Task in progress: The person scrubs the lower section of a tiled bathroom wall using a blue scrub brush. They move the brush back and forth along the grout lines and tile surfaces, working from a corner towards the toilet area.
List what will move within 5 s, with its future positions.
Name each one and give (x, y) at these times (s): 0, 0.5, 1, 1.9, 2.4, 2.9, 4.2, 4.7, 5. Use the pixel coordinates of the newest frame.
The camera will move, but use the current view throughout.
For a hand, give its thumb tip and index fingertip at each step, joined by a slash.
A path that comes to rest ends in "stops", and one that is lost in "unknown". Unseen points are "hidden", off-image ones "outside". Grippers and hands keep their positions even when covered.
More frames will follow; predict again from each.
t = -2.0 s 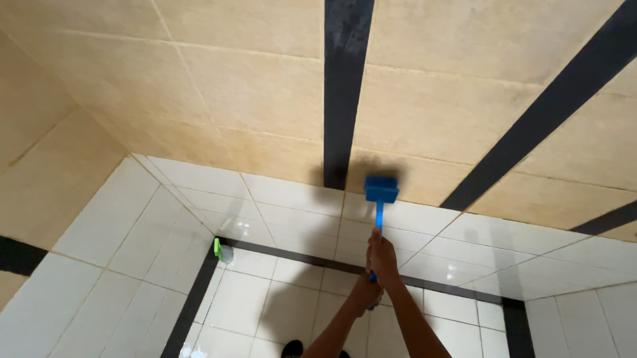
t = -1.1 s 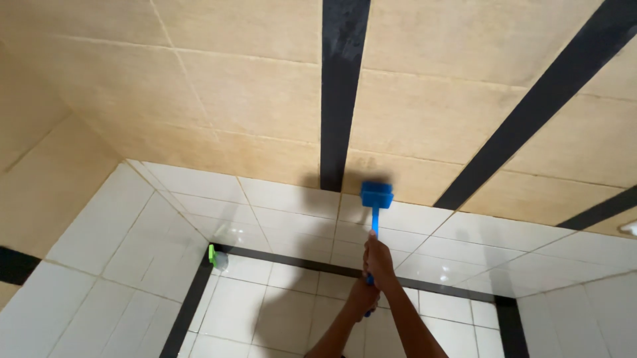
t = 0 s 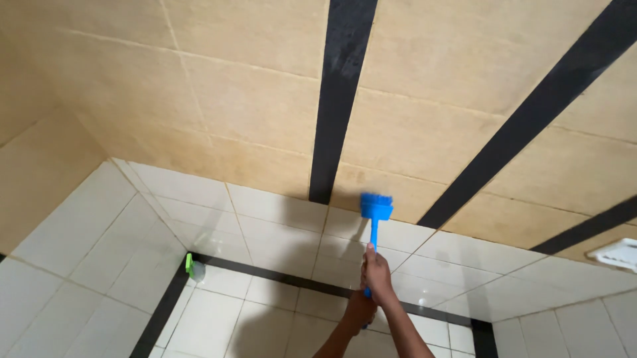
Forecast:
blue scrub brush: (374, 233) (373, 240) (371, 239) (369, 243) (367, 247) (369, 246) (390, 250) (390, 263) (397, 252)
left hand: (380, 296)/(375, 300) (380, 301)/(375, 311) (375, 299)/(372, 309) (373, 302)/(370, 312) (372, 307)/(369, 317) (375, 308)/(371, 318) (389, 311)/(385, 322) (394, 323)/(388, 333) (396, 316)/(392, 324)
right hand: (370, 245)/(366, 263) (369, 251)/(366, 269) (366, 251)/(363, 269) (362, 254)/(359, 272) (361, 255)/(359, 276) (363, 257)/(362, 275) (384, 260)/(381, 278) (384, 271)/(381, 288) (393, 263)/(387, 281)

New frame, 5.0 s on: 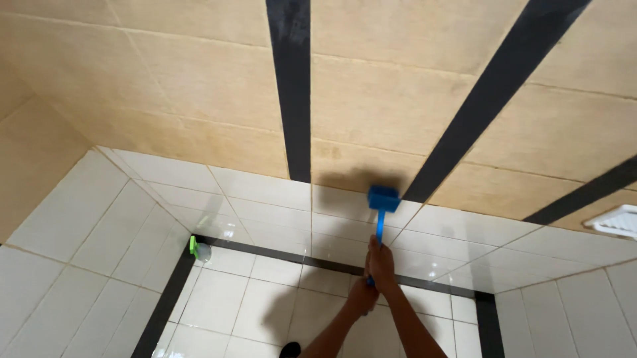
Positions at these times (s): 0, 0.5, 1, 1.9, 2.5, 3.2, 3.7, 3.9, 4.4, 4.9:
blue scrub brush: (380, 225) (377, 229) (384, 228) (392, 231) (392, 220) (394, 212) (393, 209) (390, 209) (377, 198) (382, 211)
left hand: (381, 287)/(377, 294) (381, 289)/(378, 297) (390, 288)/(386, 296) (399, 291)/(399, 293) (399, 278)/(397, 282) (392, 265)/(395, 277) (388, 279)/(385, 283) (390, 272)/(388, 280) (382, 258)/(378, 264) (387, 272)/(384, 276)
right hand: (373, 235)/(368, 253) (371, 238)/(369, 257) (379, 240)/(376, 257) (389, 242)/(389, 259) (388, 234)/(389, 252) (388, 224)/(387, 242) (388, 222)/(386, 239) (383, 221)/(381, 238) (369, 212)/(368, 229) (376, 222)/(374, 239)

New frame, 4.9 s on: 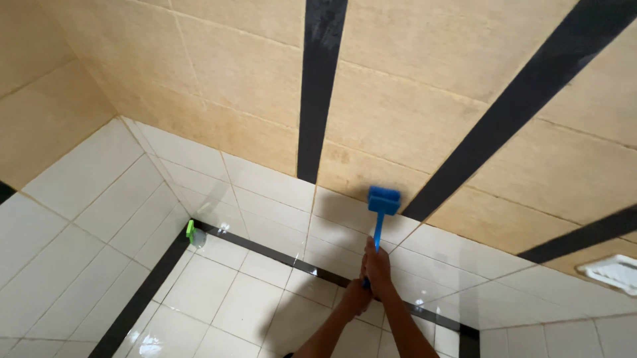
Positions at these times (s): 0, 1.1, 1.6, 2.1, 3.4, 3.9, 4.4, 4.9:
blue scrub brush: (378, 228) (410, 243) (404, 248) (412, 237) (407, 248) (403, 249) (404, 241) (400, 250)
left hand: (374, 289)/(370, 293) (401, 297)/(400, 305) (399, 309)/(403, 310) (406, 298)/(404, 300) (396, 312)/(398, 314) (398, 310)/(401, 312) (400, 300)/(399, 295) (391, 313)/(393, 316)
right hand: (370, 237)/(365, 253) (405, 254)/(399, 271) (399, 260)/(395, 274) (405, 251)/(400, 266) (400, 259)/(397, 279) (397, 260)/(396, 280) (397, 253)/(394, 268) (393, 260)/(393, 278)

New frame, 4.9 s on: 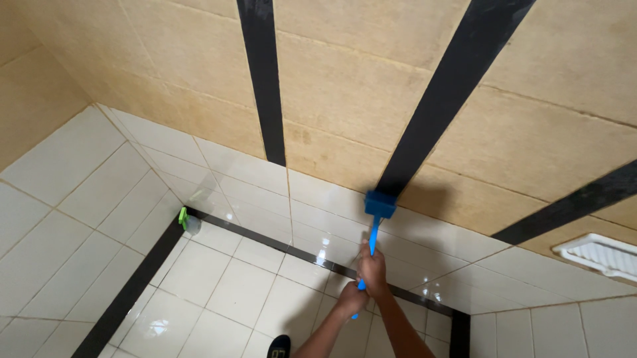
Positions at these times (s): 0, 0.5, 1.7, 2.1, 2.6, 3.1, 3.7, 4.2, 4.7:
blue scrub brush: (374, 231) (384, 211) (385, 207) (381, 222) (408, 218) (419, 228) (410, 246) (440, 234) (421, 238)
left hand: (367, 293)/(369, 296) (377, 270)/(375, 272) (380, 266)/(375, 271) (377, 282)/(379, 283) (402, 277)/(401, 281) (419, 288)/(416, 291) (408, 310)/(405, 313) (431, 296)/(430, 292) (408, 305)/(407, 309)
right hand: (363, 240)/(363, 258) (373, 222)/(369, 237) (375, 218)/(372, 237) (371, 232)/(369, 251) (400, 230)/(396, 245) (413, 241)/(414, 263) (407, 258)/(406, 279) (436, 247)/(434, 268) (411, 248)/(405, 272)

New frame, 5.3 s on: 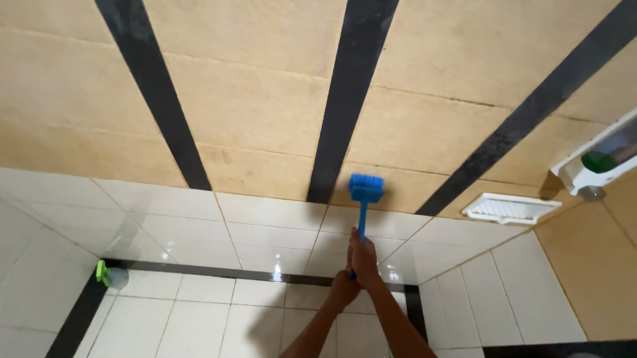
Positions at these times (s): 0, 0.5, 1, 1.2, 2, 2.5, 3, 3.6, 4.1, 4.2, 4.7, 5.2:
blue scrub brush: (362, 216) (355, 224) (373, 214) (369, 226) (382, 217) (375, 231) (388, 219) (390, 227) (393, 225) (392, 227) (403, 220) (400, 233)
left hand: (364, 280)/(358, 283) (360, 277)/(361, 285) (381, 272)/(378, 278) (375, 280)/(375, 292) (389, 273)/(386, 280) (383, 282)/(380, 291) (395, 278)/(391, 288) (393, 285)/(392, 290) (395, 282)/(393, 290) (395, 285)/(392, 288) (404, 279)/(400, 287) (403, 292)/(401, 297)
right hand: (355, 228)/(351, 247) (350, 237)/(351, 252) (367, 227)/(368, 245) (364, 237)/(365, 255) (377, 227)/(378, 247) (371, 241)/(372, 260) (384, 230)/(384, 249) (385, 238)/(385, 258) (388, 235)/(389, 254) (388, 238)/(387, 256) (399, 229)/(398, 250) (395, 242)/(396, 262)

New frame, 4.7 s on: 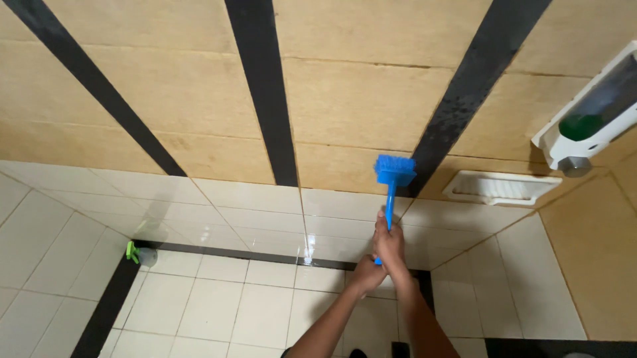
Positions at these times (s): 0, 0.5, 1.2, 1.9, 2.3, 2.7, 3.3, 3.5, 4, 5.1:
blue scrub brush: (390, 202) (388, 215) (385, 214) (380, 226) (387, 223) (388, 233) (425, 200) (419, 209) (420, 204) (433, 209)
left hand: (391, 263)/(387, 271) (390, 276)/(388, 280) (389, 274)/(386, 281) (387, 285)/(384, 294) (397, 283)/(392, 285) (395, 296)/(396, 299) (422, 264)/(418, 267) (420, 276)/(418, 279) (427, 267)/(425, 274) (434, 278)/(434, 278)
right hand: (380, 212)/(378, 233) (378, 225)/(378, 245) (384, 226)/(376, 244) (381, 239)/(375, 256) (388, 235)/(383, 254) (389, 243)/(385, 262) (424, 213)/(413, 233) (420, 223)/(411, 242) (421, 217)/(414, 235) (434, 222)/(427, 241)

